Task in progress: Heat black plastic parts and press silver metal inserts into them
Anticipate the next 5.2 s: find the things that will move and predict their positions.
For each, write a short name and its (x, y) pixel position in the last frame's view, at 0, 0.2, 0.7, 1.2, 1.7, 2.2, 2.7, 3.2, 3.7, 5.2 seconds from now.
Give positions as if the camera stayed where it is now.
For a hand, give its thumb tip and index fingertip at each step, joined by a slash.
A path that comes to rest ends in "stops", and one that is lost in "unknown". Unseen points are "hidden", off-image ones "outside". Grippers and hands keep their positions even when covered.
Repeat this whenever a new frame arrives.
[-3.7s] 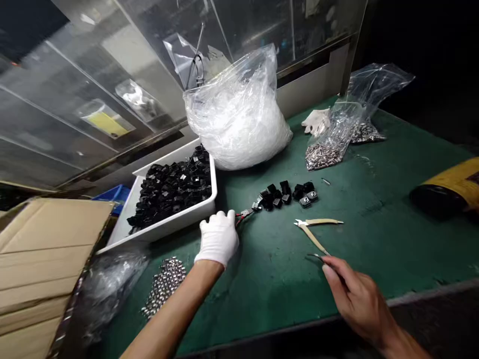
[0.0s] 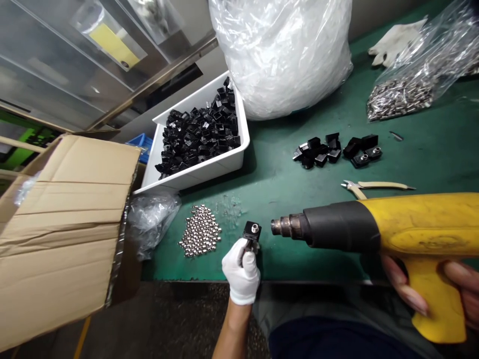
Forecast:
left hand: (248, 251)/(255, 246) (248, 252)/(256, 248) (248, 252)/(256, 247) (250, 252)/(257, 250) (251, 252)/(257, 250) (252, 252)/(257, 249) (252, 253)/(258, 250) (252, 253)/(257, 248) (255, 253)/(258, 248) (258, 244)/(247, 242)
right hand: (444, 255)/(391, 266) (439, 255)/(386, 266) (437, 262)/(392, 260) (437, 260)/(395, 262) (434, 259)/(391, 253) (433, 258)/(389, 249) (437, 258)/(393, 251) (435, 258)/(393, 249) (437, 260)/(391, 255) (440, 263)/(389, 250)

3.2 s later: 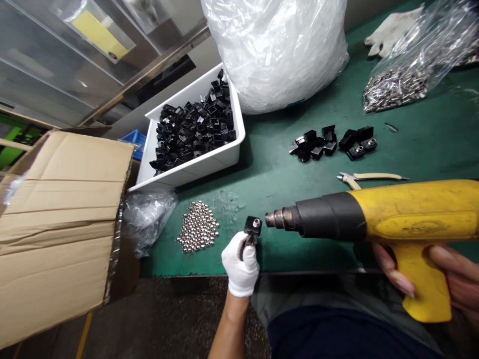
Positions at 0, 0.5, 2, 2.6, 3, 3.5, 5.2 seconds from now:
red and black handled pliers: (247, 243) (247, 244) (250, 240) (251, 239) (251, 238) (252, 238) (249, 269)
black plastic part with metal insert: (253, 225) (254, 226) (255, 218) (256, 217) (257, 216) (258, 215) (252, 242)
left hand: (249, 246)/(254, 242) (252, 246)/(254, 242) (255, 238)/(244, 236) (256, 237)/(245, 235) (256, 237)/(246, 235) (257, 237)/(247, 235) (239, 250)/(261, 298)

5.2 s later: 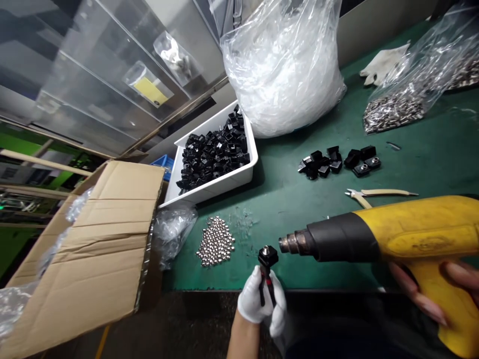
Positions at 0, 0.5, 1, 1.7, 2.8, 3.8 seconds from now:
yellow heat gun: hidden hidden hidden (399, 237) (413, 229) (411, 229)
black plastic part with metal insert: (268, 255) (268, 256) (269, 259) (272, 261) (279, 262) (282, 261)
left hand: (256, 263)/(279, 311) (255, 259)/(269, 313) (259, 262)/(266, 318) (260, 263)/(267, 319) (263, 264)/(266, 312) (267, 262)/(269, 313)

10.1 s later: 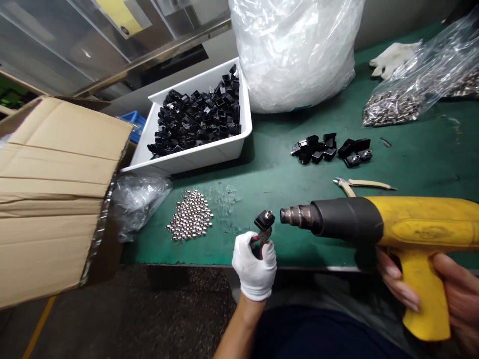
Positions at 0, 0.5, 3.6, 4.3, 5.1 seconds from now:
yellow heat gun: (400, 227) (398, 226) outside stops
black plastic part with metal insert: (264, 220) (266, 219) (277, 224) (260, 227) (271, 225)
L-shaped metal hex key: hidden hidden (339, 211) (322, 213) (330, 210)
left hand: (266, 241)/(256, 237) (266, 241)/(257, 237) (274, 252)/(272, 246) (251, 252)/(267, 256) (261, 249)/(272, 256)
right hand: (430, 255)/(391, 256) (426, 254)/(391, 255) (389, 219)/(379, 206) (336, 216)/(334, 220) (343, 220)/(336, 216)

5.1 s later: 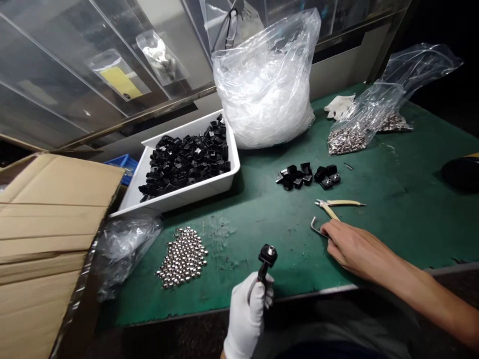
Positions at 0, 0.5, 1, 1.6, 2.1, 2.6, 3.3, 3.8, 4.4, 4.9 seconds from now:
red and black handled pliers: (260, 280) (263, 283) (271, 288) (276, 289) (279, 291) (281, 292) (282, 288) (281, 285) (279, 278) (279, 282)
black plastic part with metal insert: (268, 254) (273, 259) (285, 263) (292, 264) (295, 267) (297, 269) (299, 266) (296, 260) (289, 249) (296, 258)
L-shaped metal hex key: (320, 231) (315, 234) (310, 249) (315, 253) (318, 264) (319, 266) (320, 264) (317, 257) (311, 249) (317, 259)
left hand: (261, 281)/(273, 287) (267, 285)/(274, 290) (276, 290)/(278, 289) (282, 292)/(281, 289) (286, 294)/(282, 291) (288, 293)/(282, 295) (290, 291)/(284, 293) (287, 286)/(283, 291) (284, 280)/(281, 282) (285, 285)/(281, 280)
right hand: (332, 239)/(325, 236) (327, 242)/(316, 237) (326, 261)/(309, 250) (332, 268)/(313, 255) (332, 277)/(313, 261) (336, 280)/(320, 274) (333, 271)/(332, 297) (330, 266)/(326, 290) (319, 257)/(313, 279) (323, 259)/(324, 285)

